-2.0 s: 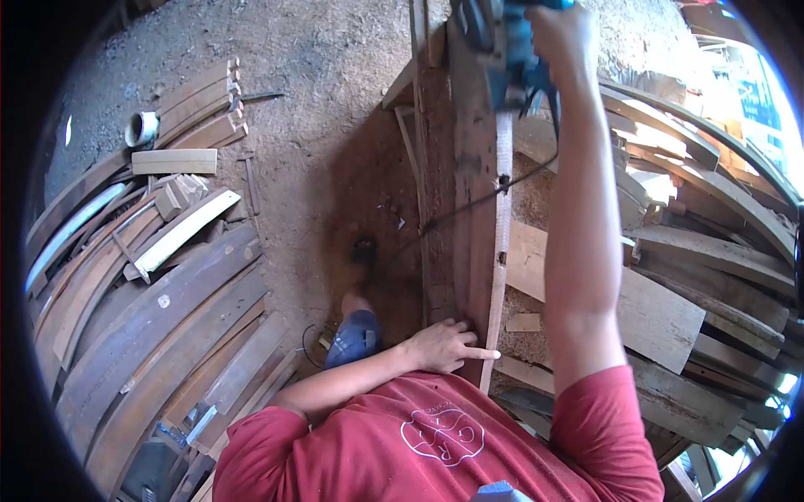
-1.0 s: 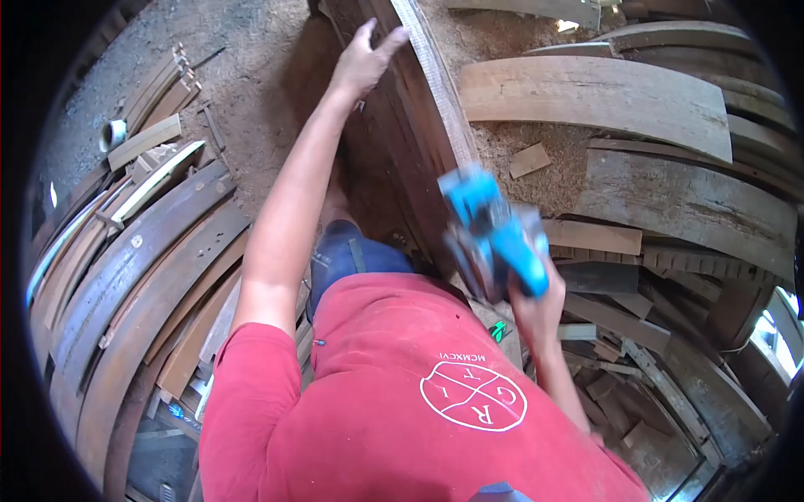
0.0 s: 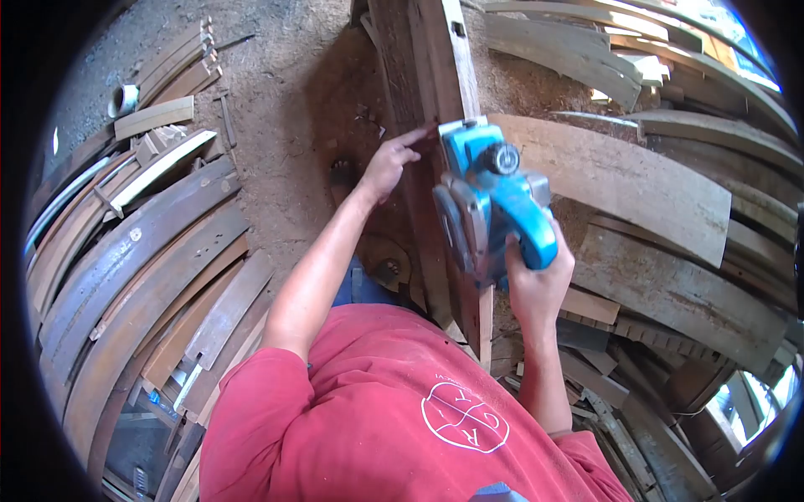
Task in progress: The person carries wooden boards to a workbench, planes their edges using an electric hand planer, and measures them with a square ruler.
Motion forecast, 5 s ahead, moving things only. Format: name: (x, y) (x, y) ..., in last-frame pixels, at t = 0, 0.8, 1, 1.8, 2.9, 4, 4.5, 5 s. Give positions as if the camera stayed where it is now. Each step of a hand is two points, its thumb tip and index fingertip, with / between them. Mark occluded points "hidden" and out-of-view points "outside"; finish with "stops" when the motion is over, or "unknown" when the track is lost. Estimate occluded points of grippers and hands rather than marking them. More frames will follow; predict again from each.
blue electric hand planer: (492, 201) outside outside outside (505, 454) (474, 348) stops
long wooden board: (446, 107) (453, 81) (451, 69) (450, 33) (437, 188) stops
green tape measure: (471, 377) (471, 377) (471, 377) (471, 377) (471, 377) (471, 377) (473, 378) (470, 395)
left hand: (416, 158)/(433, 129) (432, 143)/(438, 133) (459, 136)/(438, 120) (474, 145)/(438, 105) (419, 188)/(406, 176) (326, 295)/(318, 281) (351, 299)/(341, 286) (343, 306)/(334, 294)
right hand: (514, 237)/(529, 208) outside outside unknown

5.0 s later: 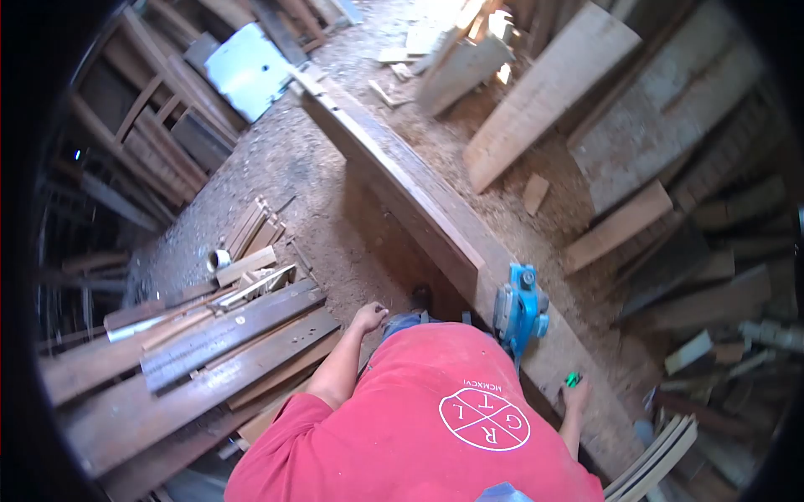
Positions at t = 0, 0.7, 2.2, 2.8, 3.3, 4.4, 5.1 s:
long wooden board: (396, 188) (369, 151) (301, 113) (294, 115) (351, 159) (380, 170) (343, 123)
left hand: (387, 311)/(382, 309) (402, 270)/(403, 269) (380, 276)/(379, 276) (374, 282)/(373, 283) (368, 240)/(385, 242) (389, 167)/(353, 170) (305, 111)/(312, 106)
right hand: (566, 376)/(583, 368) (423, 238)/(443, 229) (260, 151)/(279, 131) (254, 152)/(271, 132) (388, 216)/(414, 227) (495, 280)/(488, 287) (331, 200)/(361, 190)

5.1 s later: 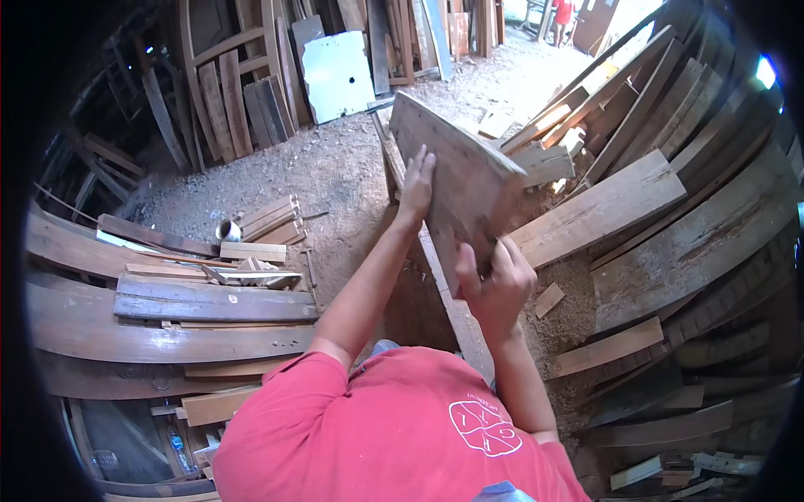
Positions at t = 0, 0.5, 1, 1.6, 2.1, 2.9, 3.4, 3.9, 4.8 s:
blue electric hand planer: hidden hidden hidden (522, 376) (509, 381) (517, 381) (559, 394) outside (524, 368)
long wooden board: (455, 182) (442, 172) (451, 206) (459, 286) stops
black power cord: hidden hidden hidden hidden hidden hidden (473, 427) (456, 500) (392, 369)
left hand: (431, 155)/(429, 152) (410, 145)/(436, 155) (425, 178)/(438, 178) (361, 307)/(351, 306) (378, 310)/(369, 304) (412, 364)/(408, 358) (455, 410)/(463, 402) (439, 440)/(435, 434) (336, 258)/(345, 267)
right hand: (461, 249)/(482, 252) (444, 234)/(474, 252) (466, 269)/(488, 275) (488, 378)/(498, 373) (500, 375)/(526, 360) (527, 398)/(534, 396) (562, 405)/(569, 403) outside (518, 388)/(540, 381)

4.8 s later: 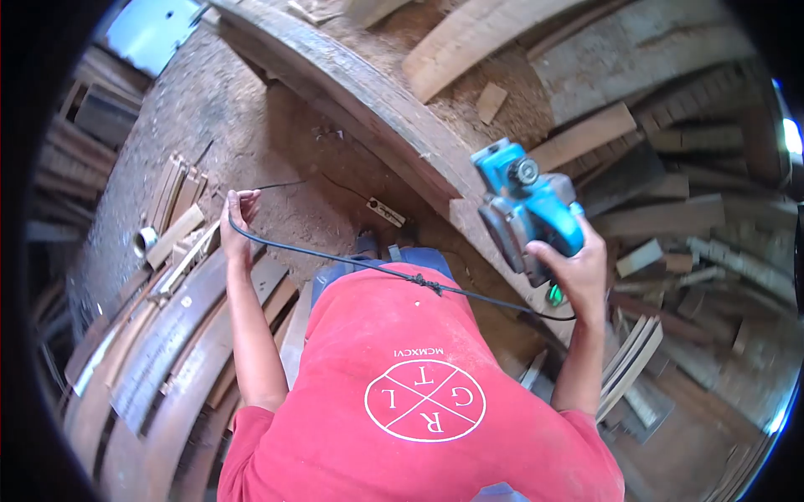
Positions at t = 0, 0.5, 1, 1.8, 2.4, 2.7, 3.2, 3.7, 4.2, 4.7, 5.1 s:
blue electric hand planer: (528, 211) (484, 209) (418, 143) (237, 9) outside outside (304, 55) (476, 199) (333, 71) (231, 10) outside
black power cord: (364, 264) (343, 259) (336, 250) (292, 163) (239, 98) (268, 118) (298, 229) (336, 251) (330, 233) (299, 153) (257, 100)
left hand: (231, 193)/(248, 192) (237, 218)/(253, 210) (239, 217)/(256, 210) (212, 154)/(233, 153) (204, 175)/(224, 169) (202, 204)/(223, 196) (210, 220)/(229, 205) (255, 206)/(280, 195) (232, 208)/(255, 195) (209, 165)/(230, 158) (199, 158)/(222, 150)
right hand: (533, 243)/(551, 221) (504, 227)/(506, 196) (442, 154)/(433, 118) outside outside outside (314, 43)/(314, 33) (507, 223)/(500, 190) (352, 64)/(347, 47) outside outside

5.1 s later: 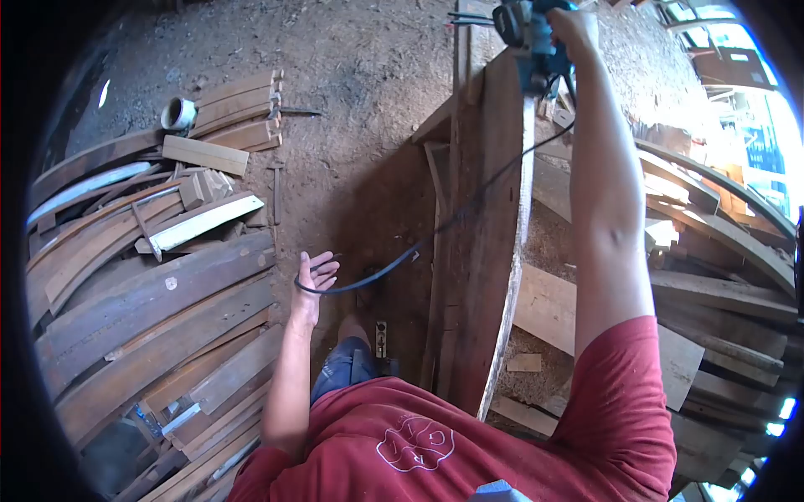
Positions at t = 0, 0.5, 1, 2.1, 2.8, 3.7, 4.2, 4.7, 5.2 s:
blue electric hand planer: (534, 41) (538, 172) (475, 464) (510, 353) (536, 49) (473, 461) (464, 477) (497, 390) (533, 207)
black power cord: (408, 254) (398, 286) (340, 399) (371, 386) (411, 247) (324, 388) (354, 404) (369, 391) (411, 353)
left hand: (302, 253)/(329, 254) (255, 289)/(285, 279) (313, 359)/(340, 350) (314, 305)/(337, 307) (300, 262)/(326, 268) (299, 356)/(325, 347) (334, 385)/(357, 377) (309, 320)/(334, 316) (311, 253)/(334, 258)
right hand: (551, 18)/(551, 25) (565, 131)/(561, 139) (478, 479)/(495, 466) (528, 365)/(539, 345) (551, 24)/(557, 34) (481, 474)/(495, 462) (467, 493)/(480, 482) (509, 409)/(523, 388) (560, 213)/(563, 201)

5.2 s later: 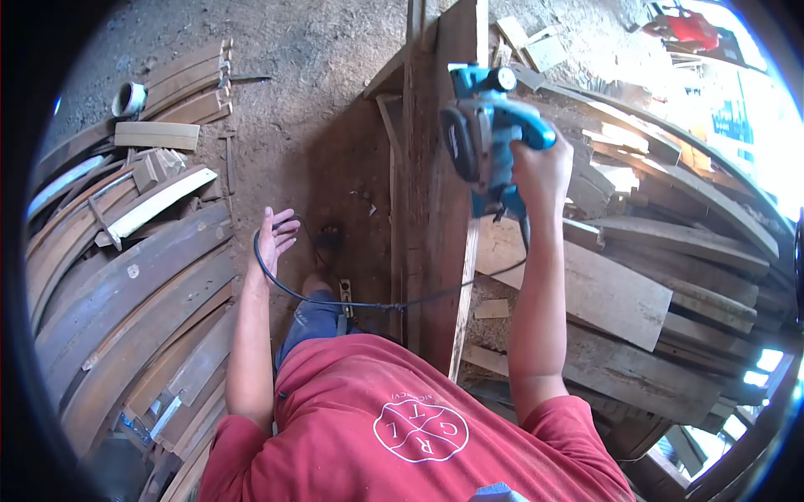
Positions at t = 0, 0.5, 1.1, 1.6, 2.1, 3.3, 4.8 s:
blue electric hand planer: (490, 138) (499, 7) (520, 294) (454, 437) (446, 424) (444, 402) (455, 418)
long wooden board: (450, 213) (450, 213) (450, 213) (450, 213) (435, 275) (525, 306) (453, 365)
black power cord: (377, 305) (394, 219) (374, 310) (311, 298) (311, 298) hidden (420, 391)
left hand: (267, 208)/(291, 212) (271, 205)/(293, 212) (274, 318)/(280, 312) (408, 416)/(406, 379) (440, 430)/(437, 413) outside (422, 443)/(438, 428)
right hand: (518, 142)/(520, 132) outside (533, 307)/(538, 302) (454, 443)/(459, 441) (443, 431)/(448, 427) (443, 415)/(450, 410) (461, 426)/(477, 415)

